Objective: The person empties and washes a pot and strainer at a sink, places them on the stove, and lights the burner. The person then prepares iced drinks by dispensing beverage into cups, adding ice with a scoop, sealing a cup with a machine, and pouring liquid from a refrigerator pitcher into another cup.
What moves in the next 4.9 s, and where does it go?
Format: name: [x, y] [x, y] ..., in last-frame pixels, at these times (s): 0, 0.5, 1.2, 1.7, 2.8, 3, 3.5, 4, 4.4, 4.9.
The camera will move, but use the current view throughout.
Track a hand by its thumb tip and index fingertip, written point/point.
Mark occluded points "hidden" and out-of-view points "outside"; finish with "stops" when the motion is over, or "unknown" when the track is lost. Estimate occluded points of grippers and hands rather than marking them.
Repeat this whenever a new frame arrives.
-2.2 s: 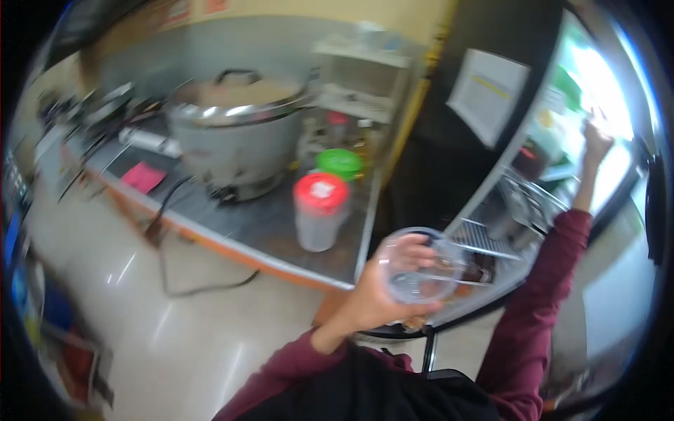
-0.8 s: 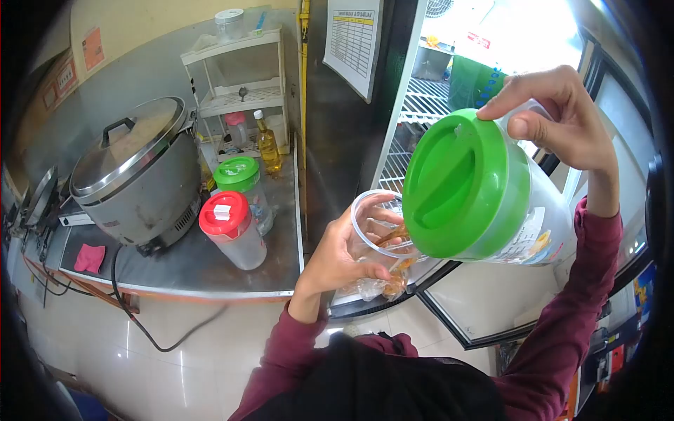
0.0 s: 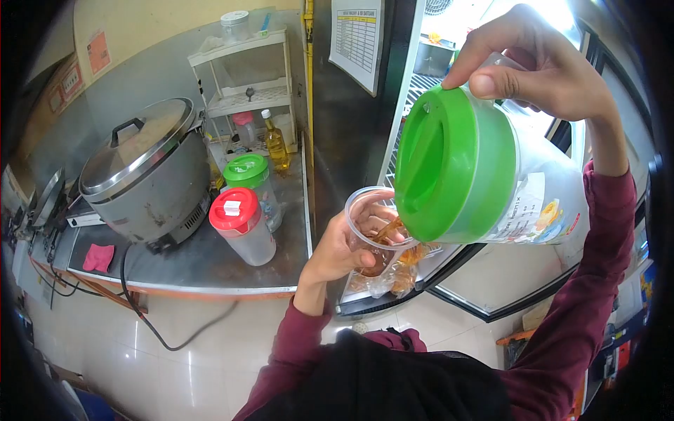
clear plastic cup: [377, 228] [381, 228] [384, 226] [393, 221] [398, 88] [367, 92] [381, 138] [492, 206] [489, 256] [476, 318]
floral plastic pitcher with green lid: [488, 174] [495, 171] [501, 173] [514, 172] [505, 56] [461, 31] [418, 23] hidden hidden hidden
glass refrigerator door: [527, 268] [527, 268] [527, 268] [527, 268] [527, 268] [527, 268] [527, 268] [580, 189] [565, 170] [580, 232]
left hand: [370, 267]/[385, 189] [381, 255]/[392, 190] [385, 251]/[393, 189] [393, 245]/[403, 186] [343, 39]/[419, 50] [313, 49]/[384, 49] [372, 148]/[370, 95] [503, 206]/[483, 158] [548, 214]/[531, 183] [505, 310]/[504, 264]
right hand: [475, 95]/[452, 83] [479, 89]/[459, 81] [482, 96]/[463, 91] [505, 95]/[480, 87] [574, 6]/[569, 18] outside outside [625, 236]/[626, 243] [621, 256]/[618, 262] [590, 346]/[595, 349]

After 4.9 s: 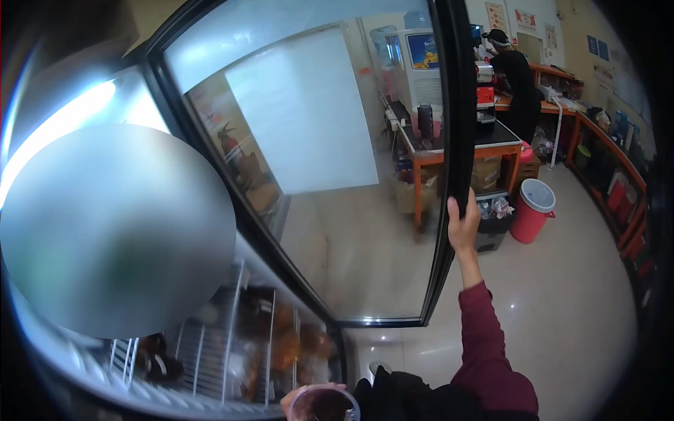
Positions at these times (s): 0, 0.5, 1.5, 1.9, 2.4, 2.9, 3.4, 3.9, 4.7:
clear plastic cup: [323, 406] outside [590, 162] [572, 154] [547, 188] [545, 196] [541, 199] [539, 200] [541, 206]
glass refrigerator door: [326, 163] [210, 266] [431, 279] stops
metal ice scoop: hidden hidden [524, 146] [524, 146] [519, 149] [541, 180] [526, 203] hidden hidden
left hand: [328, 379]/[290, 342] outside [596, 172]/[586, 154] [577, 159]/[568, 148] [554, 191]/[541, 184] [551, 200]/[539, 192] [548, 201]/[534, 195] [547, 202]/[534, 196] [549, 210]/[536, 201]
right hand: [451, 199]/[459, 186] outside [575, 227]/[563, 233] [556, 174]/[554, 174] [526, 149]/[523, 147] [544, 179]/[543, 178] [528, 203]/[529, 203] stops

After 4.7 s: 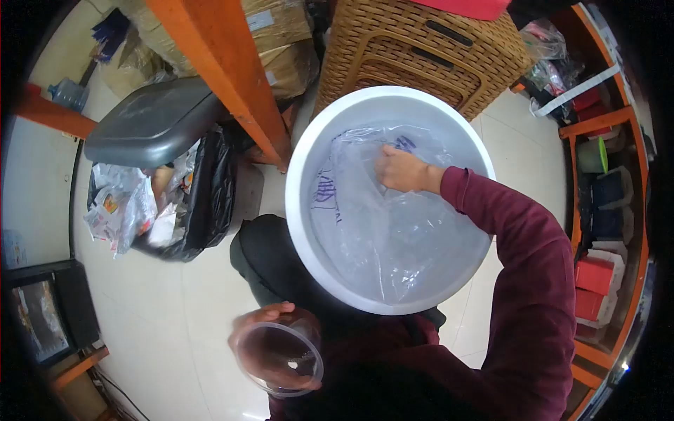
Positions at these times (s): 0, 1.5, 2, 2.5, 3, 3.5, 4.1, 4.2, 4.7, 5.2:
clear plastic cup: [281, 355] [310, 330] [382, 248] [343, 277] [304, 318] [269, 330] [262, 320] [260, 319] [275, 302] [349, 263]
metal ice scoop: hidden [414, 209] [423, 181] [419, 152] hidden hidden [386, 176] [386, 177] [396, 183] [433, 217]
left hand: [339, 381]/[264, 320] [365, 354]/[267, 282] [417, 263]/[360, 194] [386, 290]/[313, 234] [356, 338]/[268, 277] [321, 348]/[232, 293] [313, 342]/[231, 283] [312, 339]/[229, 280] [326, 323]/[243, 265] [388, 284]/[324, 213]
right hand: [389, 181]/[390, 180] [421, 189]/[422, 183] [481, 127]/[491, 116] [436, 134]/[441, 132] [381, 174]/[384, 174] [378, 158]/[378, 154] [391, 181]/[397, 182] [395, 177]/[401, 176] [413, 176]/[425, 180] [493, 175]/[511, 170]

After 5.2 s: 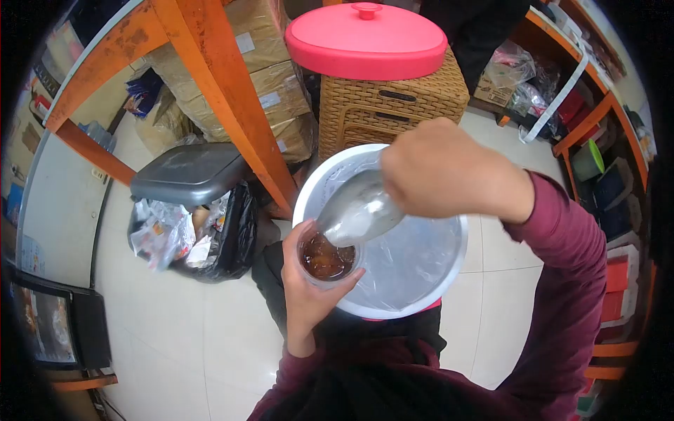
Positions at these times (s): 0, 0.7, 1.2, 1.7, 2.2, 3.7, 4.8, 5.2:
clear plastic cup: [327, 255] [290, 283] [277, 293] [281, 293] [295, 278] [278, 296] [359, 251] [355, 250]
metal ice scoop: [360, 208] hidden hidden [403, 241] [407, 199] [403, 239] [394, 208] [408, 202]
left hand: [358, 272]/[310, 222] [327, 301]/[269, 257] [312, 310]/[257, 268] [319, 308]/[259, 267] [333, 294]/[276, 249] [314, 312]/[253, 268] [389, 269]/[340, 220] [387, 269]/[339, 221]
right hand: [398, 181]/[415, 176] [386, 237]/[388, 233] [386, 229]/[387, 224] [403, 227]/[406, 218] [418, 189]/[442, 186] [396, 238]/[398, 235] [421, 191]/[443, 182] [434, 193]/[451, 192]

